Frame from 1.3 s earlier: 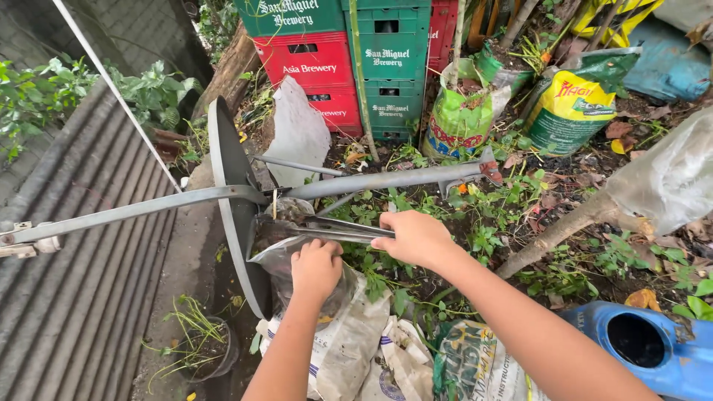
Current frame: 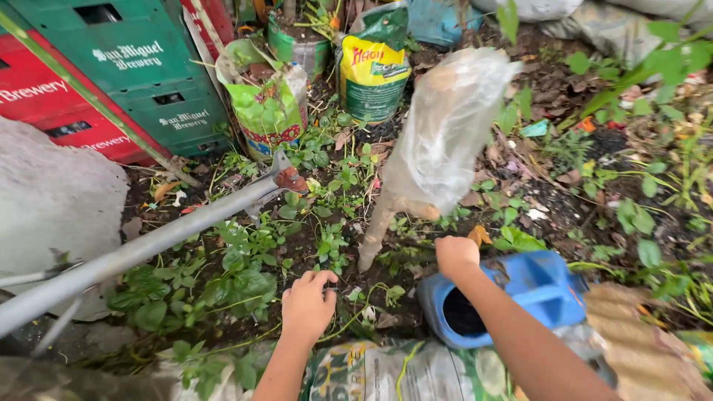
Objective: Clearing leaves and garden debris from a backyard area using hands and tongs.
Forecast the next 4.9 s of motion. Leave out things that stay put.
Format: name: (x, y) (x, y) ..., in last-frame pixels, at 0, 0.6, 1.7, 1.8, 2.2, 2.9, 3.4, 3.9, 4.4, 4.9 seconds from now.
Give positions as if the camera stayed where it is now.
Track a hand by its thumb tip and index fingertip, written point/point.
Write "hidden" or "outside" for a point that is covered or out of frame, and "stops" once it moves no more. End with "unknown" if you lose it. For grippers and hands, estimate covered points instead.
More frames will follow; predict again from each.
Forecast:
metal tongs: hidden hidden (405, 234) (404, 233) (412, 236) (433, 236) (424, 306) (243, 384) outside outside
clear plastic bag of dead leaves: (72, 381) (72, 381) (72, 381) (72, 381) (72, 381) (72, 381) (72, 381) (72, 381) outside outside
small clump of dead leaves: hidden hidden hidden hidden (389, 244) (392, 232) (368, 301) (120, 391) outside outside
left hand: (329, 292)/(333, 281) (328, 269)/(331, 260) (337, 261)/(340, 254) (337, 261)/(339, 253) (335, 261)/(338, 255) (328, 250)/(332, 242) (285, 267)/(292, 253) (25, 366)/(32, 340) outside outside
right hand: (446, 256)/(443, 251) (423, 240)/(427, 224) (416, 225)/(417, 207) (415, 222)/(418, 205) (432, 230)/(431, 218) (459, 251)/(463, 244) (468, 328)/(469, 315) outside/(339, 379) outside outside

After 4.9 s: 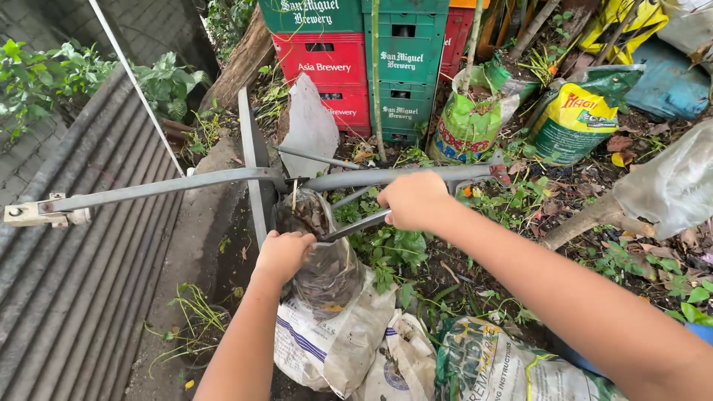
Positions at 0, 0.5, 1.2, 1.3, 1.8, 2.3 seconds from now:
metal tongs: (356, 225) (380, 205) (601, 291) (630, 298) (656, 294) (616, 276)
left hand: (310, 249)/(309, 246) (307, 242)/(301, 240) (444, 231)/(442, 229) (470, 234)/(468, 231) (531, 249)/(534, 248) (554, 274)/(558, 269)
right hand: (389, 224)/(388, 212) (430, 190)/(438, 185) (660, 306)/(668, 294) (673, 317)/(682, 308) (676, 306)/(674, 307) (639, 291)/(645, 285)

